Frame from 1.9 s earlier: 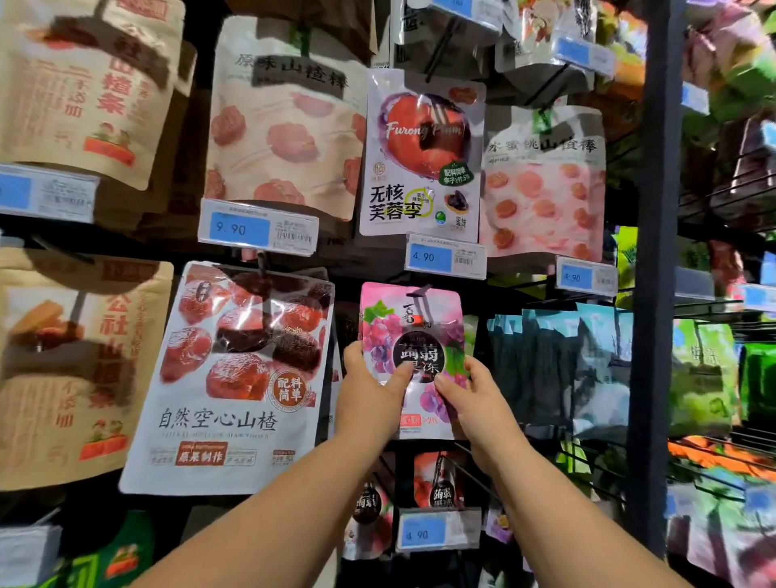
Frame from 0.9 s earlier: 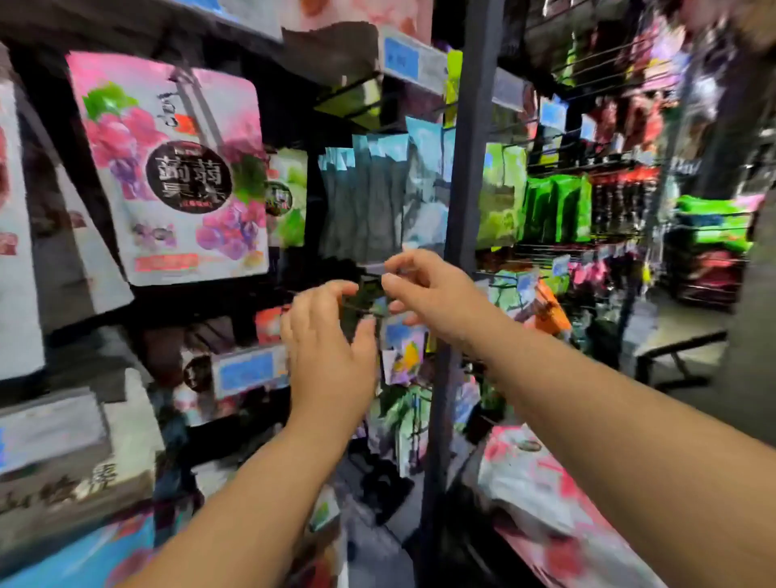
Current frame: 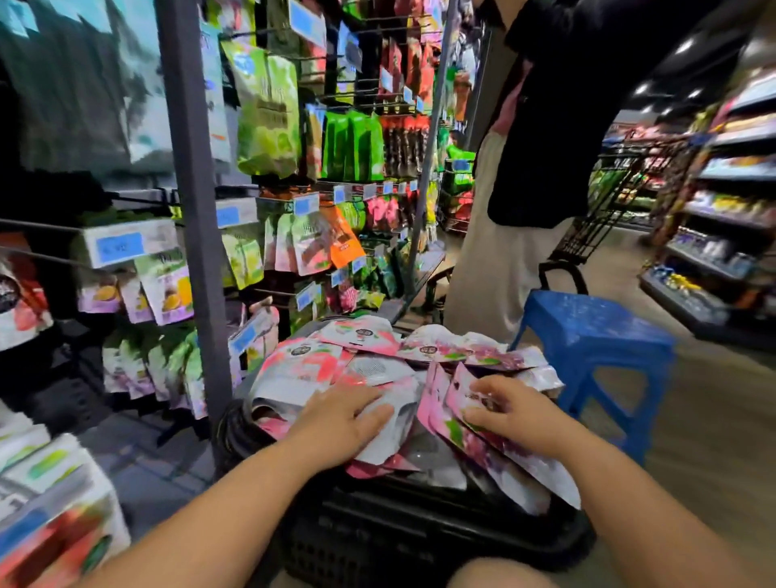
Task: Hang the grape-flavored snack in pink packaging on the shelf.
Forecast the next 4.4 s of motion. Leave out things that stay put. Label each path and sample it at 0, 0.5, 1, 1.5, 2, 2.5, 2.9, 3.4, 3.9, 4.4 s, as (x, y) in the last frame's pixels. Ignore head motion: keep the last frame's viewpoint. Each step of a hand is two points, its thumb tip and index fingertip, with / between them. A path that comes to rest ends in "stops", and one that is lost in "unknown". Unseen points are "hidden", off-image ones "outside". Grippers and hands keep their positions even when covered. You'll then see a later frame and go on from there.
pink grape jelly pouch: (512, 434) (487, 420) (501, 394) (482, 352) (398, 359) (374, 362) (359, 348) (331, 338) (119, 331) outside
pink grape jelly pouch: (475, 451) (475, 451) (475, 451) (475, 451) (475, 451) (480, 431) (462, 437) (471, 348) (245, 316) (21, 312)
left hand: (390, 402)/(386, 388) (429, 399)/(424, 418) (430, 402)/(429, 421) (480, 377)/(457, 357) (417, 388)/(413, 378) (397, 386)/(389, 376) (389, 371)/(382, 362) (349, 368)/(342, 351) (173, 361)/(172, 335) outside
right hand: (461, 413)/(465, 389) (474, 433)/(476, 400) (524, 390)/(503, 379) (534, 314)/(517, 311) (475, 369)/(463, 360) (449, 471)/(442, 407) (473, 409)/(457, 393) (519, 296)/(492, 317) (297, 243)/(273, 269) (3, 334)/(65, 313)

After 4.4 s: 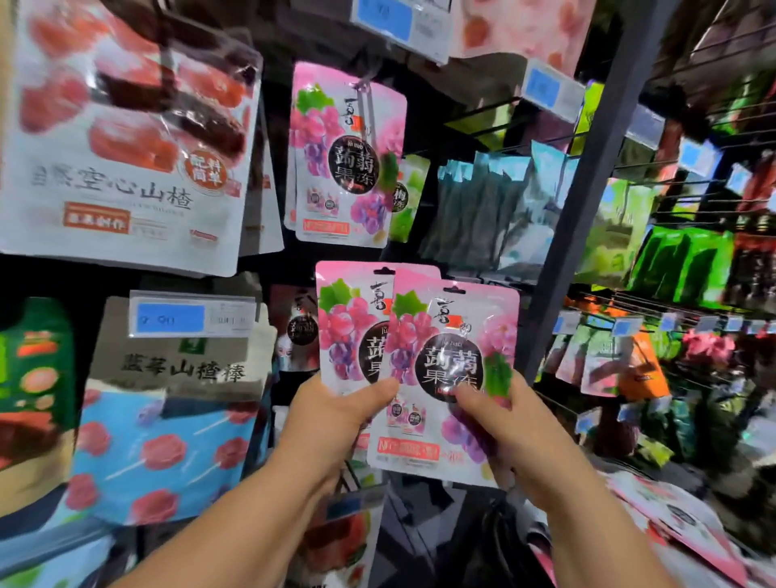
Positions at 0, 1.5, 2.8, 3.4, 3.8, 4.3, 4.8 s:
pink grape jelly pouch: (358, 352) (211, 158) (360, 142) (363, 142) (352, 150) (348, 144) (343, 144)
pink grape jelly pouch: (446, 376) (362, 148) hidden (292, 83) hidden hidden hidden
left hand: (393, 388)/(389, 372) (258, 197)/(238, 203) (357, 146)/(342, 162) (346, 126)/(329, 127) (338, 155)/(311, 96) (336, 183)/(305, 133) (478, 289)/(469, 253)
right hand: (439, 390)/(452, 379) (372, 172)/(378, 159) (372, 184)/(386, 157) (371, 169)/(380, 159) (354, 173)/(371, 164) (358, 187)/(373, 189) (519, 277)/(501, 285)

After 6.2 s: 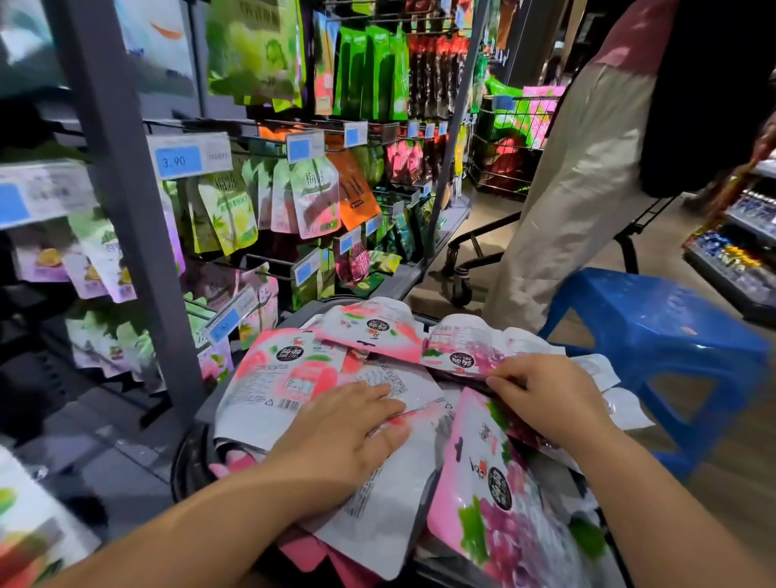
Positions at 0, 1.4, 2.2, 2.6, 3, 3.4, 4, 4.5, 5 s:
pink grape jelly pouch: (475, 349) (393, 328) (304, 352) (308, 360) (267, 344) (229, 347) (253, 336) (134, 303) outside
pink grape jelly pouch: (503, 497) (503, 497) (507, 525) (486, 378) (378, 340) (314, 362) (323, 343) (288, 279) outside
left hand: (410, 424)/(409, 395) (397, 446)/(404, 388) (328, 434)/(328, 377) (329, 438)/(330, 392) (327, 415)/(319, 407) (293, 386)/(286, 381) (291, 378)/(294, 362) (196, 340)/(195, 334) outside
right hand: (488, 370)/(481, 373) (438, 191)/(438, 209) (444, 412)/(459, 419) (522, 275)/(514, 282) (418, 220)/(419, 234) (344, 329)/(383, 324) (304, 379)/(322, 334) (347, 315)/(326, 285) outside/(97, 226)

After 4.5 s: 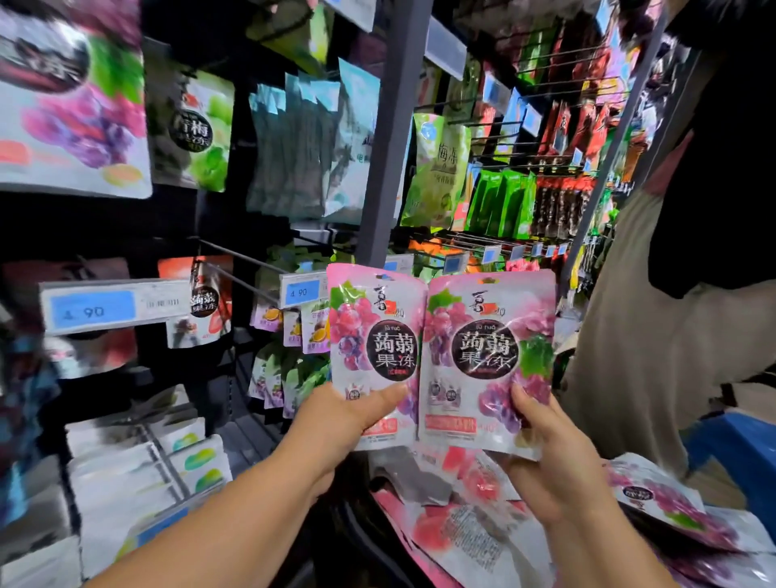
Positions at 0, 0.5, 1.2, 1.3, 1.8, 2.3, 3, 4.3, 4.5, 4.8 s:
pink grape jelly pouch: (377, 356) (242, 291) outside outside outside hidden outside outside outside outside
pink grape jelly pouch: (487, 361) (356, 293) (158, 111) (128, 85) (40, 35) (15, 37) hidden outside hidden hidden
left hand: (411, 387)/(400, 384) (319, 341)/(314, 330) outside outside outside outside outside outside outside (27, 84)/outside
right hand: (510, 393)/(489, 369) (354, 349)/(376, 311) (187, 186)/(239, 127) (156, 162)/(216, 102) (57, 106)/(129, 57) outside/(107, 71) outside (50, 63)/(88, 47) (42, 66)/(122, 33) (68, 91)/(141, 34)

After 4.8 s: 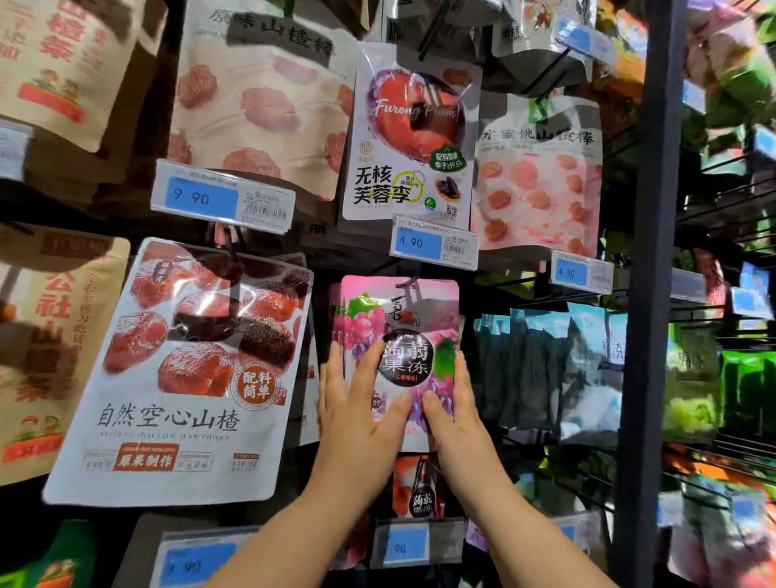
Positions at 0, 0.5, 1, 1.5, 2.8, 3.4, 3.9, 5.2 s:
pink grape jelly pouch: (399, 360) (382, 354) (375, 333) stops
left hand: (411, 389)/(385, 332) (395, 383)/(367, 329) (505, 492)/(483, 447) outside outside unknown
right hand: (423, 385)/(462, 342) (407, 383)/(436, 346) (526, 475)/(529, 418) outside unknown

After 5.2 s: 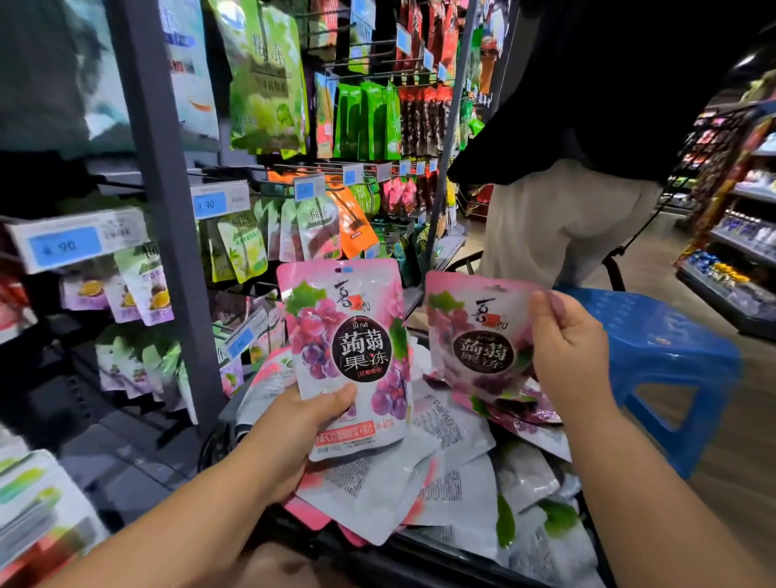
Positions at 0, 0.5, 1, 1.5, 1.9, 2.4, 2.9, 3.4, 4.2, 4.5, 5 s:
pink grape jelly pouch: (348, 355) (260, 336) (115, 348) outside hidden hidden hidden hidden hidden hidden hidden
pink grape jelly pouch: (485, 342) (370, 324) (223, 351) outside outside outside hidden hidden hidden hidden hidden
left hand: (354, 392)/(361, 381) (279, 370)/(298, 365) (215, 399)/(223, 377) outside/(1, 302) outside unknown
right hand: (532, 291)/(520, 313) (428, 237)/(399, 253) (255, 225)/(240, 243) outside/(72, 181) outside outside unknown

